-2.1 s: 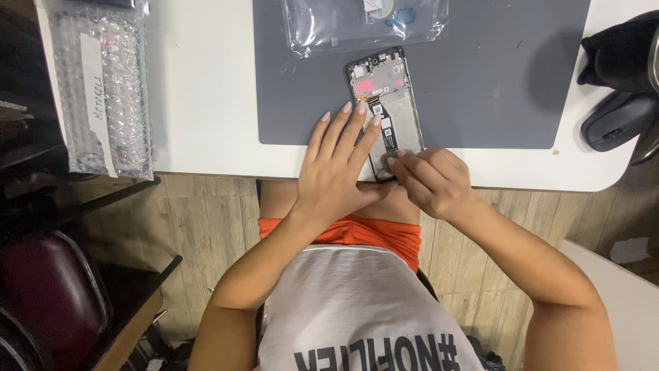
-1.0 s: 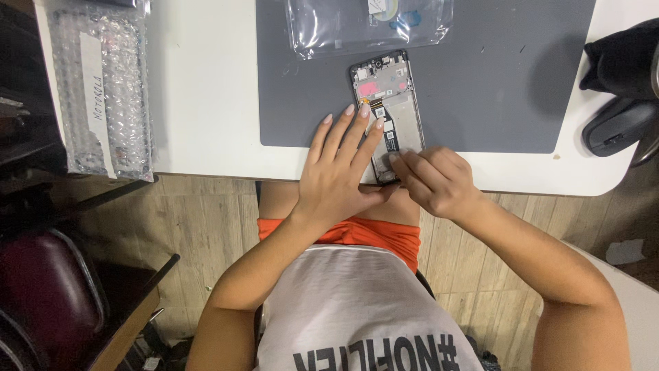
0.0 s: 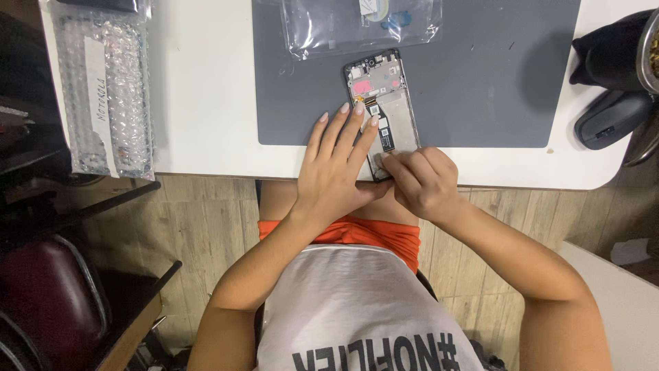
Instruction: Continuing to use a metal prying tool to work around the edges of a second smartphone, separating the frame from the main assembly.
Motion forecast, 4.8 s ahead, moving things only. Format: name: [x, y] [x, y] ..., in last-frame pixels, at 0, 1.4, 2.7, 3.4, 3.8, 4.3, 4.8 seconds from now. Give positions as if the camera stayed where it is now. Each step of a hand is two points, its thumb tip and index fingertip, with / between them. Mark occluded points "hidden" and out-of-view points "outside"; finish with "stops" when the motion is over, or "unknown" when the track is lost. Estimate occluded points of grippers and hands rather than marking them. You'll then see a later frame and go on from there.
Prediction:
opened smartphone frame with flex cable: [382, 111] [383, 112] [388, 117] [397, 119] [391, 116] stops
metal prying pick: [380, 160] hidden [392, 167] stops
left hand: [390, 178]/[378, 118] [381, 183]/[380, 119] [381, 155]/[376, 160] [381, 153]/[376, 155] [379, 162]/[377, 163] [375, 158]/[376, 159] [382, 178]/[380, 137]
right hand: [396, 169]/[385, 160] [388, 161]/[380, 157] [403, 174]/[401, 171] [403, 175]/[400, 172] [401, 175]/[399, 172] [401, 173]/[399, 171] [403, 166]/[402, 162]

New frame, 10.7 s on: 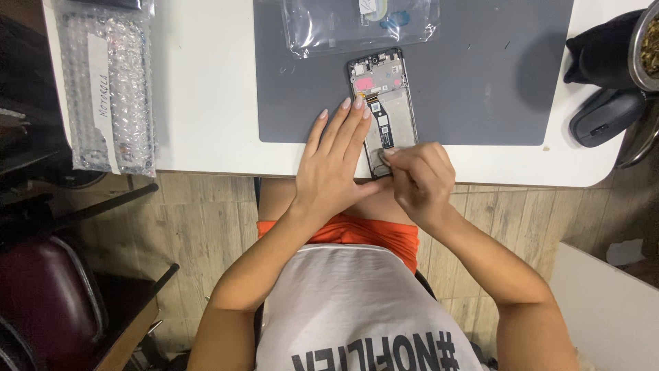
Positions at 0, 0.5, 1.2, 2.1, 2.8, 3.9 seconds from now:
right hand: [393, 152]/[386, 159] [389, 169]/[379, 162] [388, 166]/[379, 163] [387, 150]/[382, 152] [377, 151]/[383, 153] [387, 151]/[390, 144]

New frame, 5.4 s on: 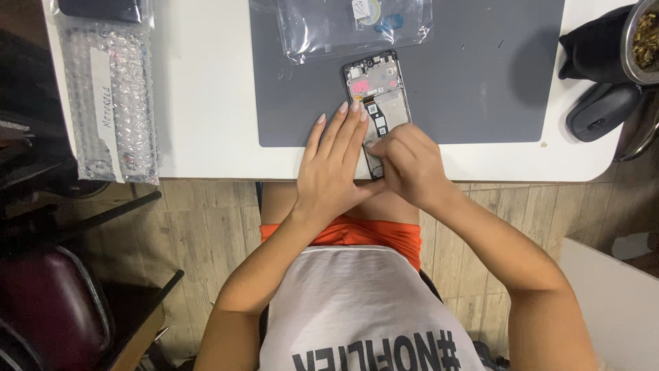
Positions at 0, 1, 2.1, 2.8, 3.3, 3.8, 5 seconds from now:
opened smartphone frame with flex cable: [379, 112] [378, 126] [385, 132] [369, 141] [418, 167] [400, 224] [396, 208]
left hand: [394, 178]/[365, 114] [369, 162]/[366, 155] [377, 162]/[372, 162] [343, 166]/[343, 164] [416, 235]/[387, 147] [380, 253]/[424, 199] [365, 208]/[386, 222]
right hand: [376, 145]/[373, 153] [439, 119]/[438, 118] [401, 153]/[413, 133] [350, 205]/[359, 160] [431, 172]/[432, 197] [440, 210]/[452, 207] [440, 205]/[449, 212]

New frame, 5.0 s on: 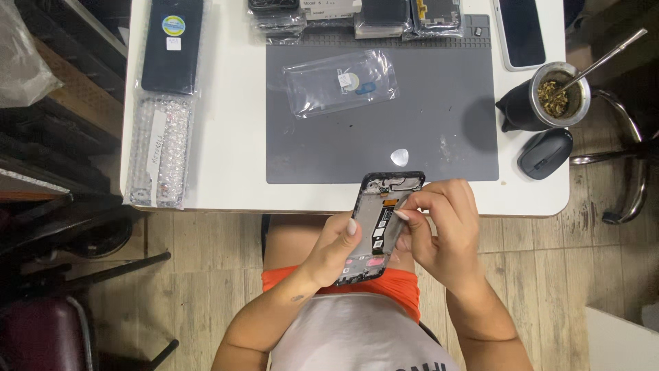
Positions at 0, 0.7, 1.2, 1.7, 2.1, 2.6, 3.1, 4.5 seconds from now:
opened smartphone frame with flex cable: [378, 227] [366, 215] [381, 245] [382, 224] [398, 223] [402, 221] [392, 227] [401, 226]
left hand: [351, 226]/[371, 242] [333, 201]/[401, 208] [349, 218]/[374, 237] [374, 192]/[372, 186] [409, 221]/[411, 215] [408, 215]/[404, 215] [402, 218]/[397, 217] [406, 223]/[409, 225]
right hand: [400, 202]/[408, 208] [420, 216]/[426, 218] [443, 211]/[408, 173] [436, 190]/[364, 185] [450, 200]/[386, 181] [449, 204]/[385, 185] [444, 209]/[379, 188] [453, 218]/[383, 189]

